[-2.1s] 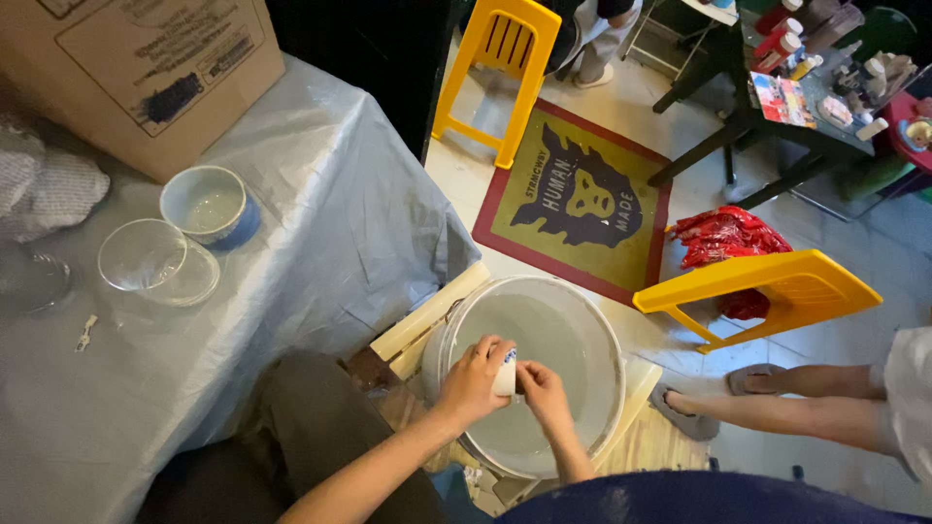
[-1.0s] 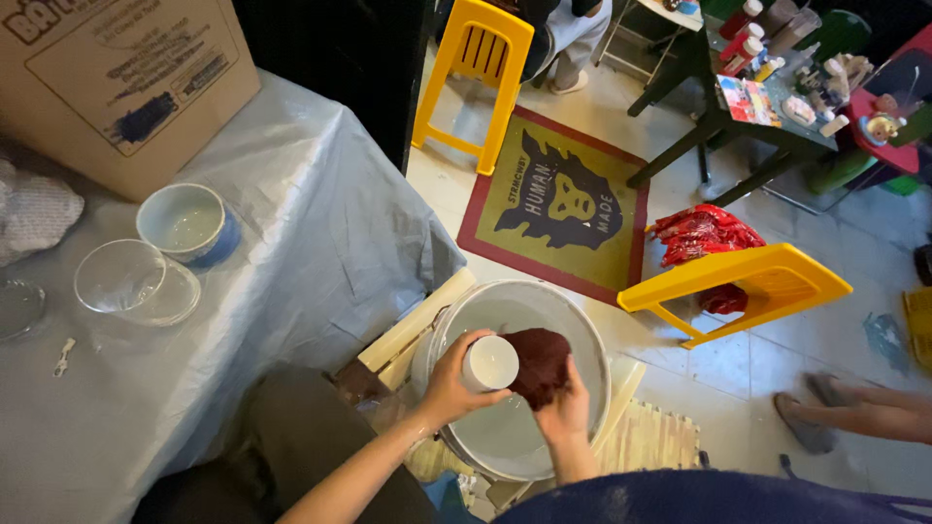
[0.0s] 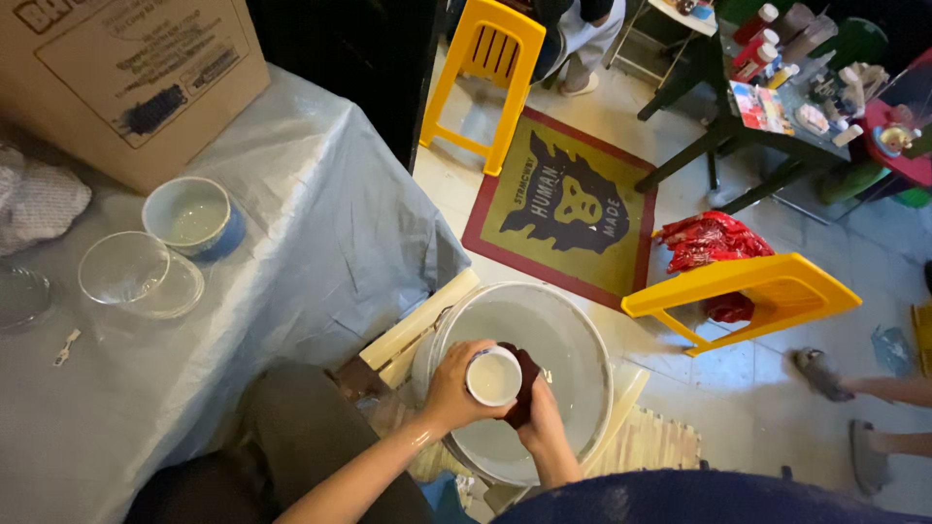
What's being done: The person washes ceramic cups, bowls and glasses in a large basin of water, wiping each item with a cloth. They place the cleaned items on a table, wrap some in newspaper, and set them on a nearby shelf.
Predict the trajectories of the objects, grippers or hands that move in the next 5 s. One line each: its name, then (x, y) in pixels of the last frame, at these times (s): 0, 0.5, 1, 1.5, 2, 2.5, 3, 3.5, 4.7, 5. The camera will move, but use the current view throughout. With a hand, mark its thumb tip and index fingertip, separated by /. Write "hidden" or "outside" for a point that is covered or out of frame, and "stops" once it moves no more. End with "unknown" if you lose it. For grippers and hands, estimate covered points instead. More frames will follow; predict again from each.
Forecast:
white and blue floral ceramic cup: (494, 377) (502, 372) (500, 387) (504, 368) (506, 382) (454, 356) (461, 360) (290, 347) (39, 423) (39, 423)
dark red cloth: (524, 384) (529, 376) (522, 373) (525, 384) (535, 374) (547, 379) (554, 372) (536, 351) (523, 333) (537, 338)
short clear glass: (140, 275) (140, 275) (140, 275) (140, 275) (140, 275) (140, 275) (140, 275) (140, 275) (165, 277) (194, 293)
left hand: (511, 402)/(493, 343) (489, 385)/(496, 340) (482, 382)/(500, 354) (482, 379)/(494, 335) (521, 414)/(510, 344) (464, 350)/(462, 323) (481, 389)/(471, 326) (307, 344)/(297, 308) (252, 273)/(137, 256) (259, 285)/(178, 260)
right hand: (530, 360)/(510, 352) (526, 393)/(529, 357) (512, 379)/(507, 357) (500, 385)/(518, 350) (537, 381)/(528, 354) (550, 370)/(551, 360) (543, 375)/(557, 348) (537, 343)/(543, 326) (534, 320)/(538, 298) (545, 338)/(545, 317)

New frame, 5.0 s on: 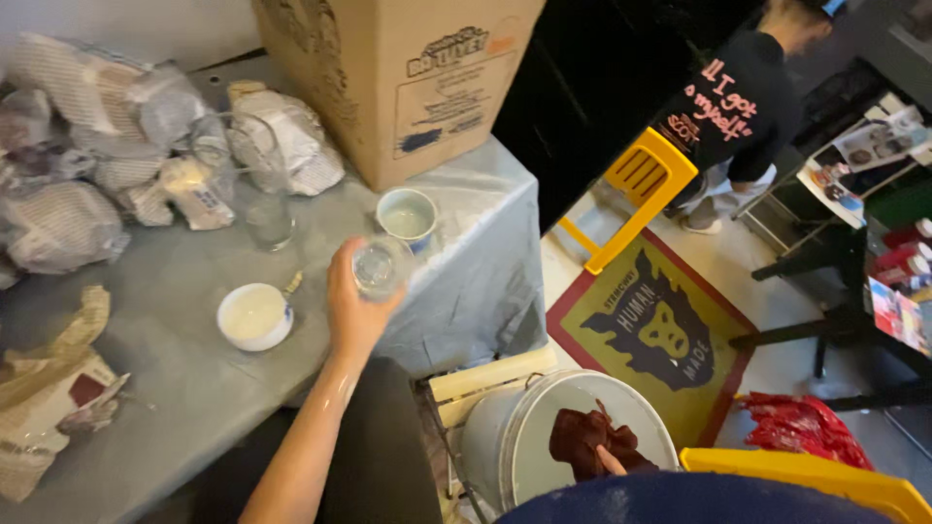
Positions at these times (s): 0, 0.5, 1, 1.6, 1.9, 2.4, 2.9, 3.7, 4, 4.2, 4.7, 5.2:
dark red cloth: (591, 441) (595, 471) (577, 468) (546, 465) (555, 471) (543, 465) (592, 489) (563, 464) (588, 470) (591, 478) stops
short clear glass: (379, 269) (561, 449) (555, 454) (549, 456) (550, 461) (549, 456) (552, 456) (553, 463) (575, 475) (591, 494) (583, 472) (569, 468)
left hand: (402, 283)/(362, 240) (554, 487)/(578, 427) (545, 492)/(571, 439) (544, 489)/(568, 441) (543, 494)/(568, 446) (536, 487)/(562, 440) (537, 489)/(560, 437) (544, 490)/(558, 431) (563, 507)/(574, 442) outside/(590, 463) (568, 513)/(587, 436) (550, 468)/(549, 436)
right hand: (600, 445)/(606, 424) (589, 491)/(615, 457) (571, 494)/(600, 444) (553, 479)/(559, 455) (584, 506)/(569, 480) (549, 475)/(554, 456) (638, 517)/(633, 485) (593, 474)/(567, 446) (590, 466)/(578, 446) (586, 494)/(565, 464) (606, 483)/(579, 449) (605, 482)/(592, 457)

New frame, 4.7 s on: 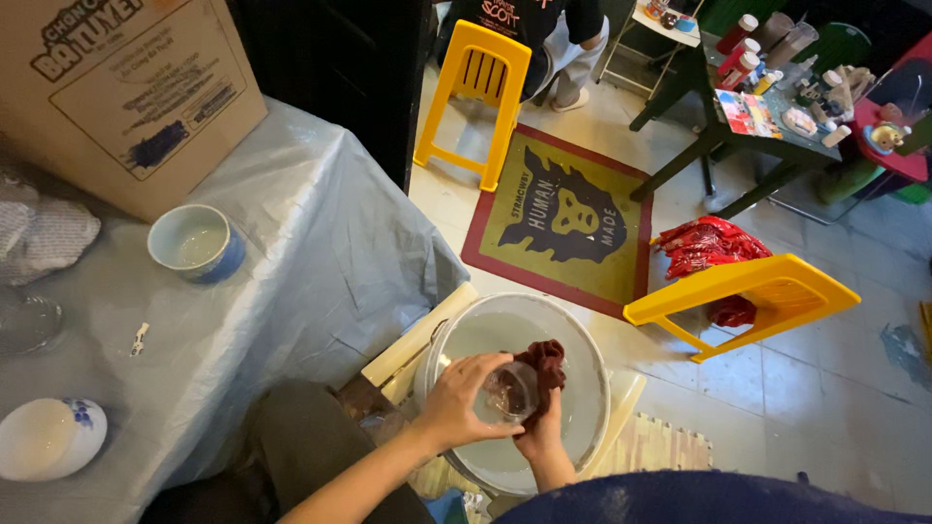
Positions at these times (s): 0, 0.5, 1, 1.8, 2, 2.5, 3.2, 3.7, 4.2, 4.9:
dark red cloth: (542, 374) (547, 374) (546, 381) (477, 319) (425, 316) (449, 307) (432, 317) (516, 315) (567, 375) (573, 374)
short clear glass: (505, 394) (506, 391) (495, 389) (167, 352) (165, 335) (123, 327) (119, 340) stops
tall clear glass: (22, 316) (22, 316) (22, 316) (22, 316) (22, 316) (22, 316) outside (294, 332) (534, 382) (494, 392)
left hand: (520, 430)/(508, 355) (496, 396)/(488, 366) (499, 388)/(488, 361) (232, 341)/(135, 323) (229, 327)/(141, 307) (192, 312)/(94, 307) (31, 263)/outside (351, 374)/(301, 284) (531, 423)/(522, 354) (494, 420)/(492, 357)
right hand: (556, 378)/(525, 360) (556, 377)/(540, 361) (545, 381)/(543, 362) (467, 320)/(467, 307) (417, 320)/(417, 307) (461, 291)/(438, 304) (439, 301)/(429, 300) (545, 303)/(527, 290) (569, 376)/(583, 364) (578, 375)/(593, 365)

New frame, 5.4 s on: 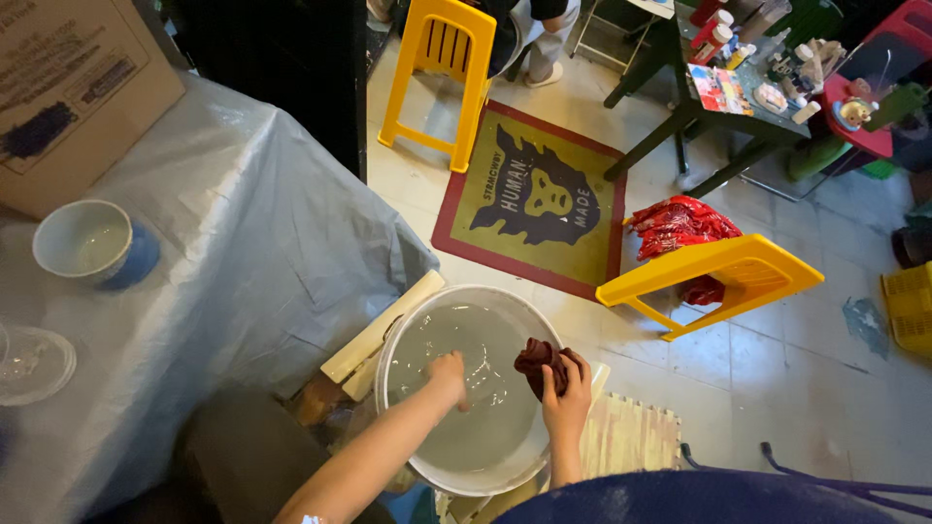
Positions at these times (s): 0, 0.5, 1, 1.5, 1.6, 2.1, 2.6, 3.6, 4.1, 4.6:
dark red cloth: (540, 365) (548, 366) (548, 362) (543, 364) (545, 365) (472, 371) (502, 394) (602, 356) (484, 374) (468, 358)
tall clear glass: (469, 381) (486, 348) (468, 402) (457, 388) (461, 382) (467, 348) (459, 358) (492, 369) (479, 377) (469, 370)
left hand: (464, 412)/(451, 355) (487, 385)/(466, 321) (498, 384)/(479, 369) (472, 338)/(476, 356) (476, 339)/(481, 359) (466, 328)/(474, 320) (455, 331)/(466, 310) (494, 406)/(495, 330) (486, 403)/(504, 341) (488, 380)/(523, 364)
right hand: (547, 366)/(562, 355) (563, 365)/(571, 353) (561, 361)/(569, 350) (556, 363)/(565, 352) (560, 362)/(570, 351) (452, 383)/(475, 362) (510, 386)/(496, 369) (586, 365)/(614, 336) (530, 386)/(522, 367) (491, 374)/(486, 364)

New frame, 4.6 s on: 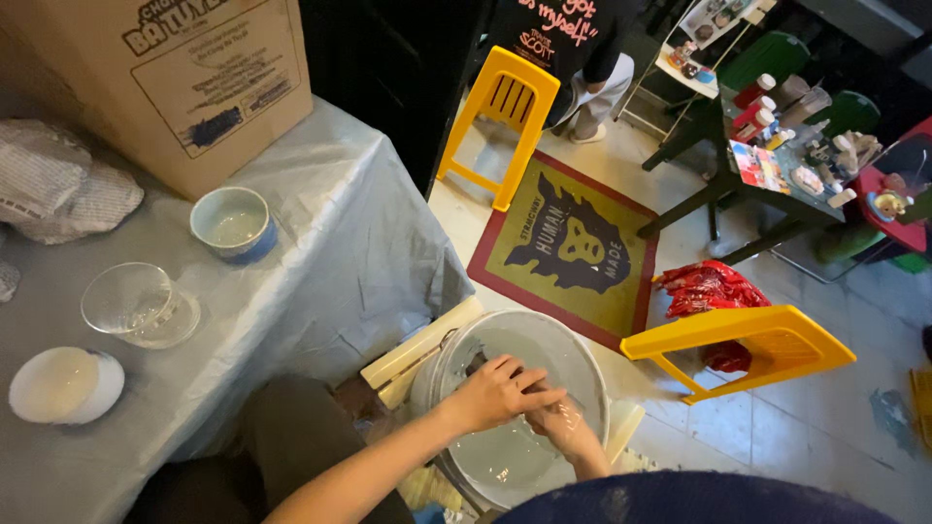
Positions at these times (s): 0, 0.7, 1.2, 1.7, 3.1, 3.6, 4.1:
dark red cloth: (502, 383) (576, 398) (558, 395) (554, 403) (563, 417) (559, 435) (550, 402)
tall clear glass: (513, 390) (509, 364) (515, 359) (509, 370) (493, 352) (485, 356) (481, 355)
left hand: (525, 405)/(562, 393) (523, 375)/(559, 376) (530, 368)/(560, 361) (528, 376)/(558, 369) (491, 341)/(495, 325) (481, 337)/(485, 330) (476, 333)/(477, 328)
right hand: (524, 401)/(519, 392) (596, 412)/(590, 380) (540, 404)/(551, 384) (566, 400)/(558, 394) (600, 400)/(575, 381) (597, 394)/(579, 408) (544, 405)/(557, 379)

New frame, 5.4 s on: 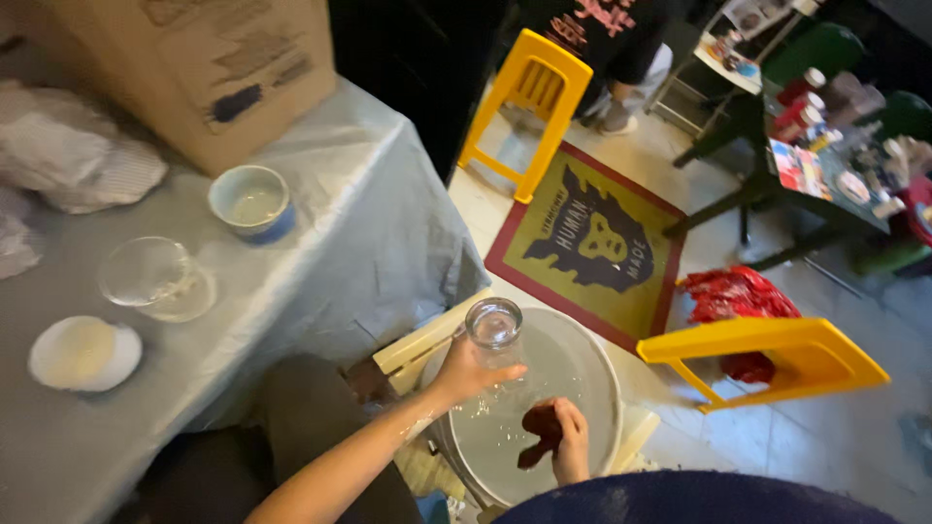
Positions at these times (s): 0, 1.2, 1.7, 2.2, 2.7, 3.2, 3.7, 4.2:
dark red cloth: (542, 431) (460, 358) (424, 342) (443, 340) (453, 344) (489, 342) (502, 429) (512, 394)
tall clear glass: (495, 345) (392, 320) (25, 185) (124, 191) (123, 208) (55, 212) hidden hidden
left hand: (520, 369)/(511, 329) (409, 318)/(401, 272) (116, 214)/outside (185, 233)/(118, 194) (183, 258)/(85, 207) (478, 401)/(482, 296) (518, 450)/(522, 432) (527, 416)/(514, 377)
right hand: (561, 401)/(545, 403) (457, 348)/(457, 339) (431, 288)/(418, 318) (454, 294)/(440, 311) (470, 313)/(446, 328) (527, 331)/(513, 312) (512, 425)/(507, 388) (523, 394)/(518, 368)

